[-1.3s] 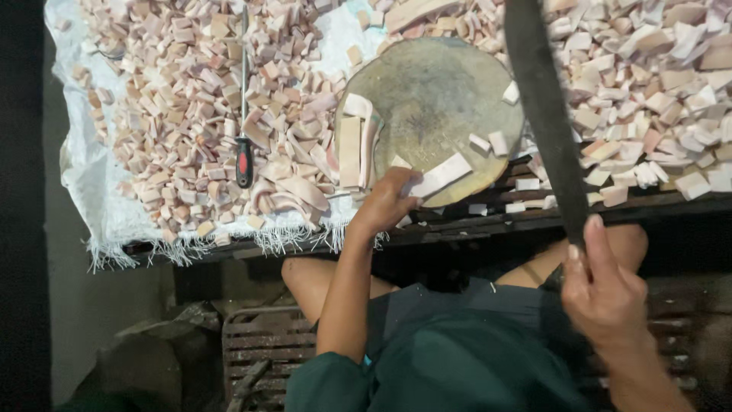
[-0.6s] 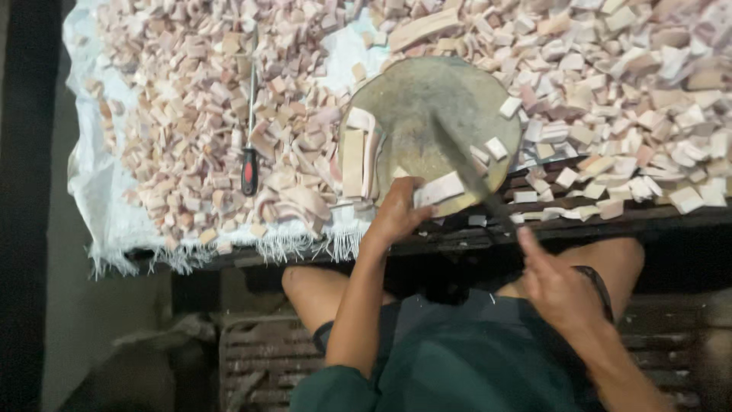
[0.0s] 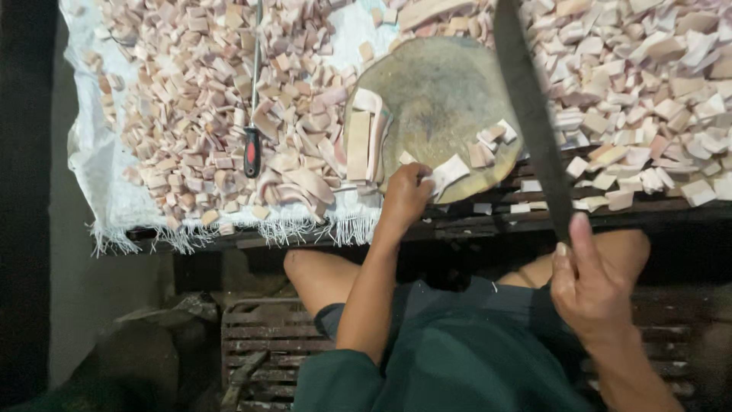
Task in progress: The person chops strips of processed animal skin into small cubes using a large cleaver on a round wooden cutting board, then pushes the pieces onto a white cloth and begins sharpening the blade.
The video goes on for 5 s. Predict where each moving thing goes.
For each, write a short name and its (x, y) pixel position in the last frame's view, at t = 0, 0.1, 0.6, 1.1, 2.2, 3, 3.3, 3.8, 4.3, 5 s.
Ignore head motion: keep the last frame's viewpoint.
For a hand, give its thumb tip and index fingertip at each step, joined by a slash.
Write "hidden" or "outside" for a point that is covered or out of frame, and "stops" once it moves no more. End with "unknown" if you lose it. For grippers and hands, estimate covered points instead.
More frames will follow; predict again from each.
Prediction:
large dark cleaver: (535, 124) (511, 149) (464, 168) (461, 176) (542, 152) (568, 120) (508, 155) (540, 132) (544, 120) (503, 150)
short pale skin strip: (358, 145) (358, 145) (358, 145) (358, 145) (454, 117) (471, 174) (473, 172) (474, 173) (472, 173) hidden
left hand: (429, 185)/(425, 175) (433, 185)/(429, 174) (442, 180)/(433, 171) (442, 182)/(430, 175) (431, 158)/(425, 140) (453, 195)/(449, 170) (462, 191)/(456, 164) (470, 186)/(460, 158) (475, 188)/(460, 157) (384, 168)/(374, 152)
right hand: (555, 255)/(564, 225) (536, 251)/(540, 227) (523, 256)/(520, 220) (519, 259)/(513, 222) (556, 245)/(567, 213) (589, 251)/(601, 223) (557, 253)/(559, 222) (576, 250)/(587, 214) (570, 248)/(583, 231) (555, 230)/(547, 194)

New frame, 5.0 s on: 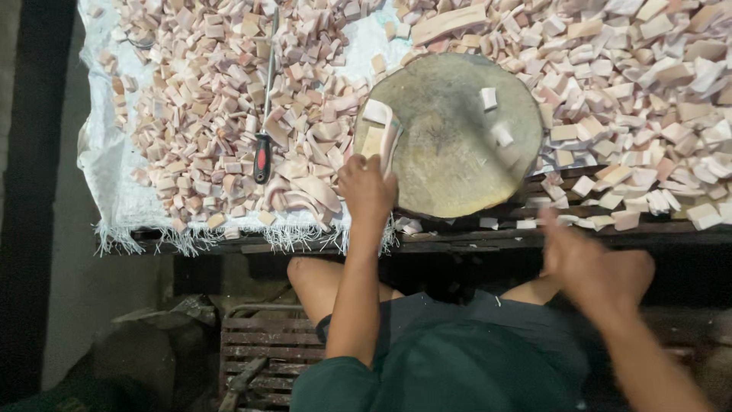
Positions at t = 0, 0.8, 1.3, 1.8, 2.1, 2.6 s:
large dark cleaver: (503, 162) (526, 176) (502, 177) (492, 180) (519, 154) (461, 186)
long pink skin strip: (388, 133) (466, 188) (459, 190) (450, 193) (450, 190) (437, 191)
left hand: (387, 176)/(377, 161) (410, 213)/(421, 201) (404, 216)/(418, 200) (406, 214)/(416, 201) stops
right hand: (553, 242)/(546, 207) (558, 269)/(566, 235) (546, 270)/(544, 233) (545, 270)/(544, 233) (549, 263)/(560, 249) (522, 278)/(513, 244)

